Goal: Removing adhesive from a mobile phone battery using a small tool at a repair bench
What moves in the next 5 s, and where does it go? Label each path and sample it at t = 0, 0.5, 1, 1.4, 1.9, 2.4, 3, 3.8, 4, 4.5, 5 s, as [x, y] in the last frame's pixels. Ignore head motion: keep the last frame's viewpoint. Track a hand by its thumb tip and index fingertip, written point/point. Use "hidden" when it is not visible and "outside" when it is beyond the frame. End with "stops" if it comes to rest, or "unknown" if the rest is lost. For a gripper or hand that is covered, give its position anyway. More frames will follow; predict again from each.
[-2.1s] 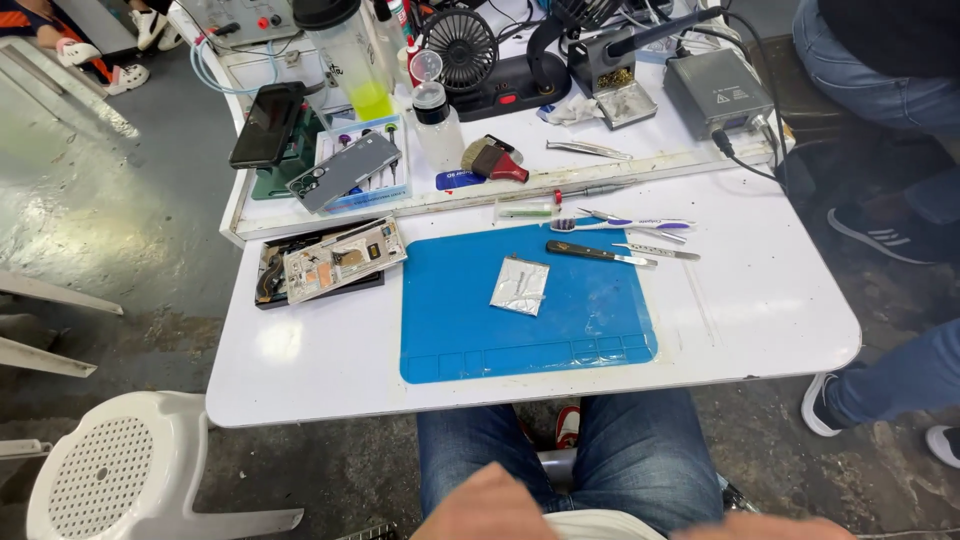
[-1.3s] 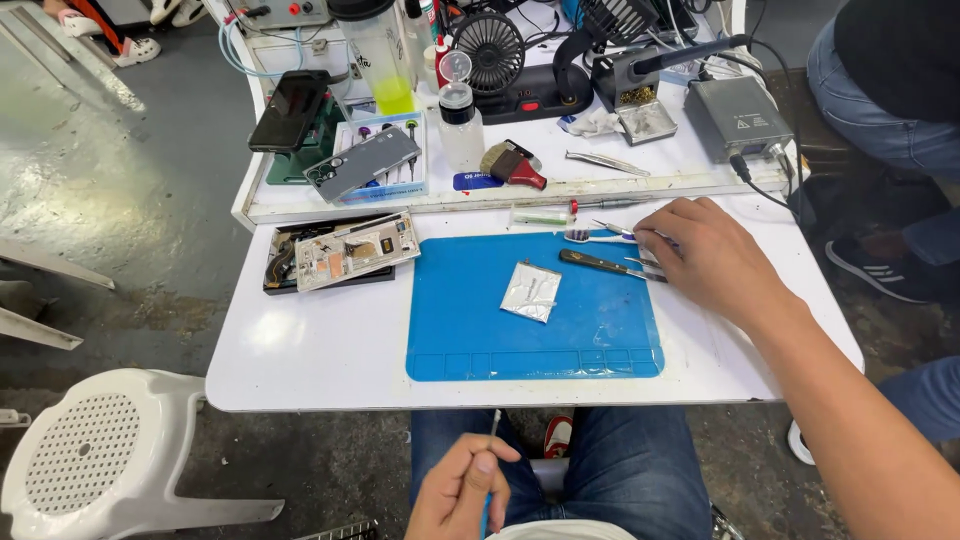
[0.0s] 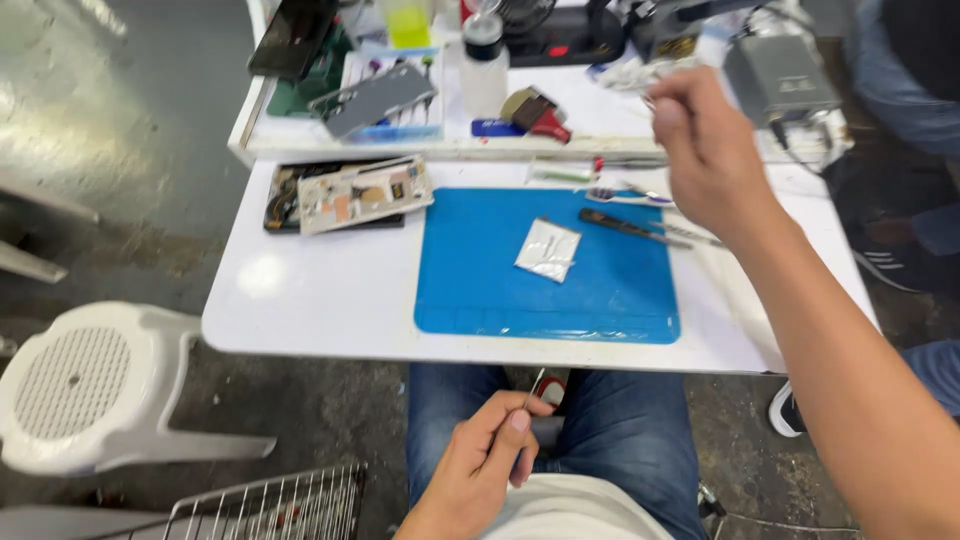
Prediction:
blue rotary glue remover tool: [523, 413] [535, 432] [546, 427] [550, 431] [568, 503] [508, 482] [487, 485] [346, 470] [379, 467] [353, 468] [572, 441]
curved silver tweezers: [654, 104] [570, 404] [573, 405] [579, 414] [607, 488] [695, 486] [667, 276] [645, 102] [670, 105] stops
left hand: [522, 412]/[550, 412] [537, 430]/[562, 424] [547, 431]/[564, 439] [542, 445]/[564, 428] [548, 520]/[568, 501] [500, 493]/[524, 494] [535, 467]/[536, 475] [373, 451]/[376, 475] [417, 438]/[427, 447] [396, 437]/[397, 460] [379, 392]/[406, 368]
right hand: [664, 117]/[655, 111] [582, 421]/[570, 397] [577, 424]/[568, 402] [584, 429]/[566, 417] [605, 494]/[584, 491] [715, 466]/[689, 459] [567, 500]/[546, 471] [658, 103]/[653, 96] [617, 166]/[607, 141] [554, 461]/[543, 467] [535, 466]/[523, 440]

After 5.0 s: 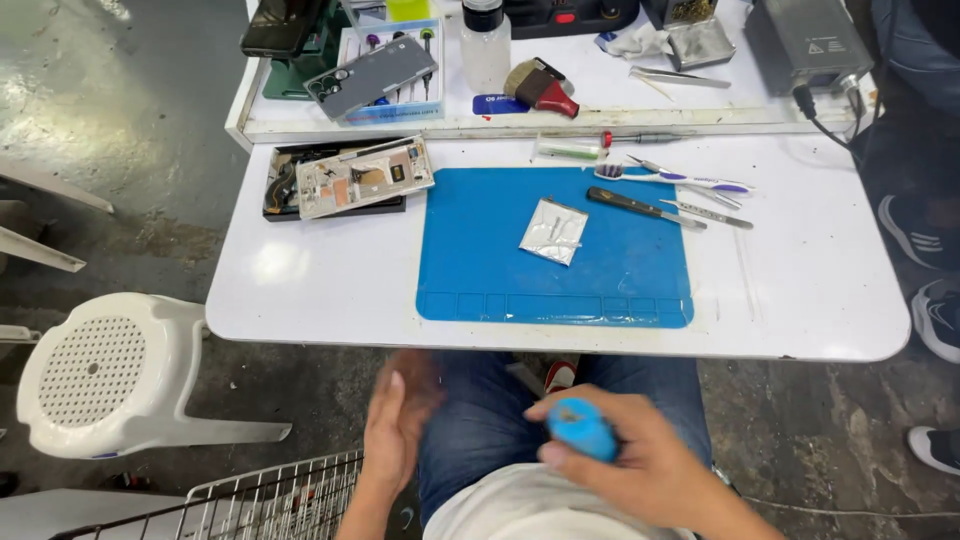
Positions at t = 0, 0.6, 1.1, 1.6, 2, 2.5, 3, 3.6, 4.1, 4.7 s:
blue rotary glue remover tool: [582, 429] [610, 245] [595, 226] [614, 215] [605, 213] [609, 214] [608, 219] [595, 239] [618, 238] [614, 294]
silver phone battery: [554, 231] [554, 231] [554, 231] [564, 231] [564, 229] [568, 233] [568, 238] [565, 231] [572, 230] [570, 266]
clear plastic film: hidden hidden hidden hidden hidden hidden hidden [551, 208] [550, 212] [536, 251]
left hand: [387, 381]/[413, 357] [367, 384]/[368, 354] [530, 293]/[544, 265] [561, 228]/[553, 230] [554, 212]/[544, 224] [574, 228]/[563, 219] [558, 199]/[541, 217] [547, 188]/[541, 205] [522, 195]/[528, 192] [553, 280]/[577, 255]
right hand: [543, 454]/[531, 428] [588, 260]/[590, 223] [575, 246]/[582, 227] [578, 243]/[599, 212] [575, 253]/[598, 215] [574, 253]/[600, 212] [576, 251]/[601, 212] [557, 269]/[590, 220] [561, 267]/[596, 224] [560, 315]/[591, 288]

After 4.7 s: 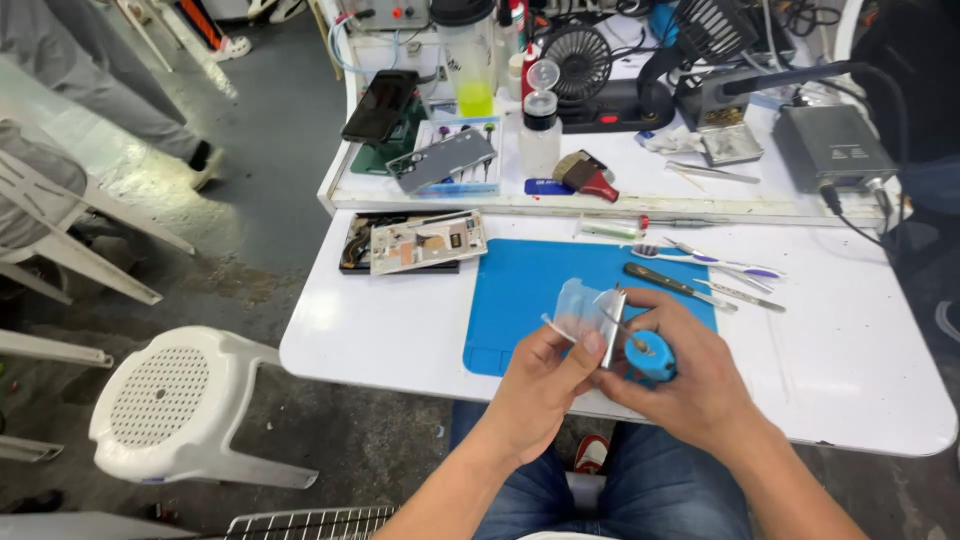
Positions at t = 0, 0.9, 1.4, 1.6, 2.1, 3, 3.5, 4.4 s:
blue rotary glue remover tool: [650, 355] [673, 363] [719, 366] [763, 361] [751, 362] [743, 373] [744, 379] [667, 325]
silver phone battery: [609, 327] [623, 349] [673, 377] [721, 383] [726, 343] [714, 343] [716, 338] [636, 320]
clear plastic film: [579, 310] [584, 312] [595, 284] [537, 251] [597, 377] hidden hidden [492, 490]
blue pull tab: hidden [612, 360] [659, 394] [708, 402] [715, 359] [707, 360] [707, 351] hidden
left hand: [594, 337]/[616, 317] [591, 330]/[597, 293] [580, 285]/[561, 294] [521, 250]/[500, 251] [640, 364]/[604, 395] [666, 366]/[667, 356] [666, 356]/[666, 355] [489, 457]/[492, 468]
right hand: [598, 371]/[628, 348] [615, 383]/[646, 366] [687, 405]/[687, 370] [762, 408]/[725, 365] [763, 361]/[729, 314] [752, 349]/[704, 320] [761, 336]/[707, 306] [633, 347]/[647, 298]

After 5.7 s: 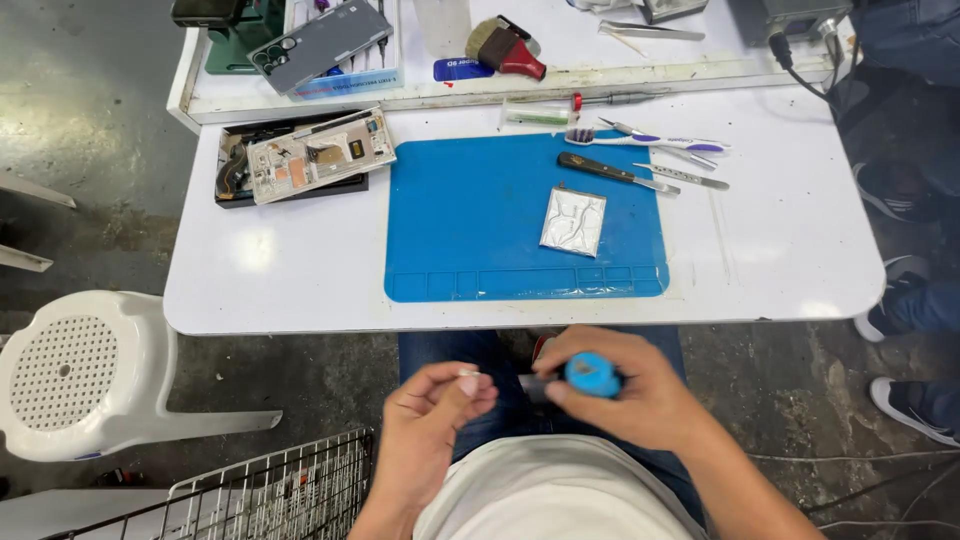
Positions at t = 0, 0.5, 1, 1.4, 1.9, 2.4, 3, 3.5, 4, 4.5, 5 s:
blue rotary glue remover tool: [593, 375] [746, 266] [739, 220] [738, 213] [730, 164] [700, 110] [712, 103] stops
silver phone battery: [573, 222] [573, 222] [573, 222] [573, 222] [583, 218] [545, 202] [533, 214] [537, 205] [543, 210] [541, 218] [537, 235]
blue pull tab: hidden hidden hidden hidden hidden [530, 195] [520, 216] [525, 221] [532, 226] [539, 232] [539, 235]
left hand: [470, 383]/[472, 369] [385, 435]/[400, 451] unknown
right hand: [548, 390]/[540, 377] [686, 261]/[689, 254] [691, 208]/[690, 201] [692, 207]/[690, 188] [700, 168]/[698, 137] [684, 120]/[679, 87] [543, 231]/[535, 207] [533, 219]/[536, 204] [539, 218]/[544, 215] [570, 224]/[550, 215] [555, 241]/[547, 220]

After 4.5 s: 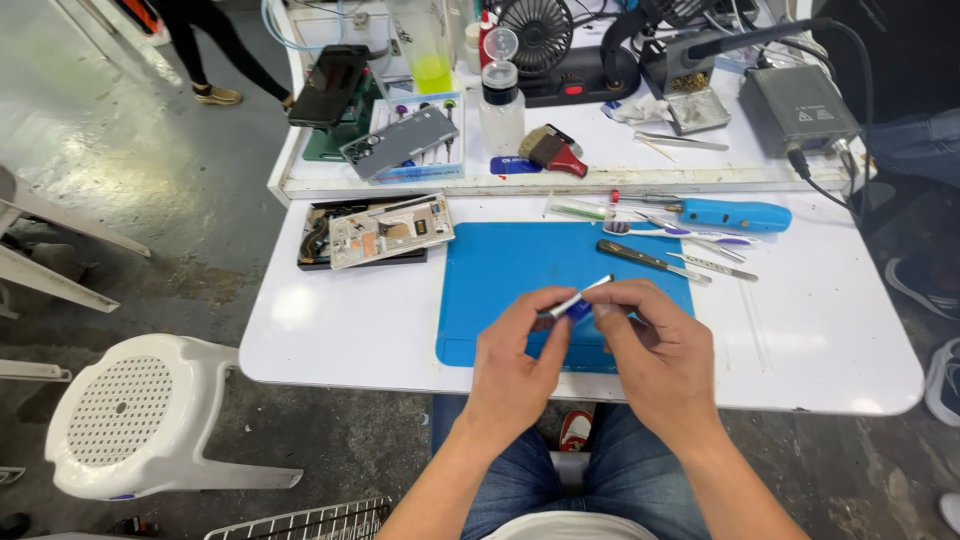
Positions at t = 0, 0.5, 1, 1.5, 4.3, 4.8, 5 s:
silver phone battery: [581, 299] [576, 313] [584, 312] [596, 315] [579, 311] stops
blue pull tab: [579, 310] [578, 313] [599, 301] [614, 287] hidden hidden hidden
left hand: [565, 316]/[573, 286] [568, 322]/[575, 302] [575, 325]/[581, 307] [571, 340]/[587, 332] unknown
right hand: [606, 305]/[589, 296] [592, 319]/[586, 300] [605, 312]/[602, 303] [615, 301]/[621, 305] [732, 305]/[739, 246] [722, 314]/[700, 298] [726, 312]/[701, 298]

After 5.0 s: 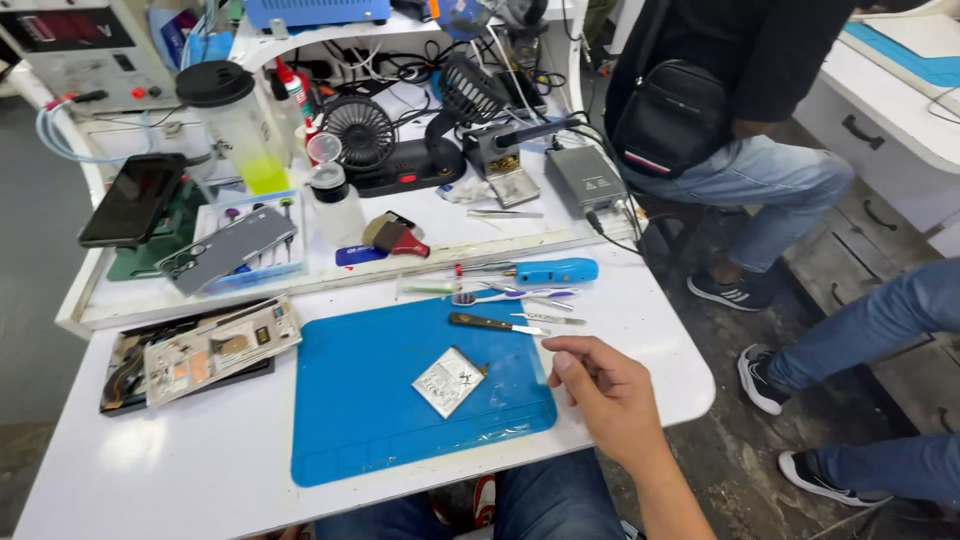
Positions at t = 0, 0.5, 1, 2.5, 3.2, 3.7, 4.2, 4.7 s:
silver phone battery: [449, 382] [449, 382] [453, 378] [439, 363] [436, 356] [449, 341] [444, 349] [443, 371]
black-handled pry knife: [490, 324] [490, 324] [490, 324] [530, 342] [499, 339] [508, 377] [505, 363] [501, 351]
right hand: [564, 358]/[545, 348] [557, 358]/[541, 350] [553, 359]/[535, 346] [535, 360]/[531, 343] [499, 336]/[493, 329] [520, 387]/[513, 387] [513, 389]/[489, 373] [502, 359]/[487, 347]

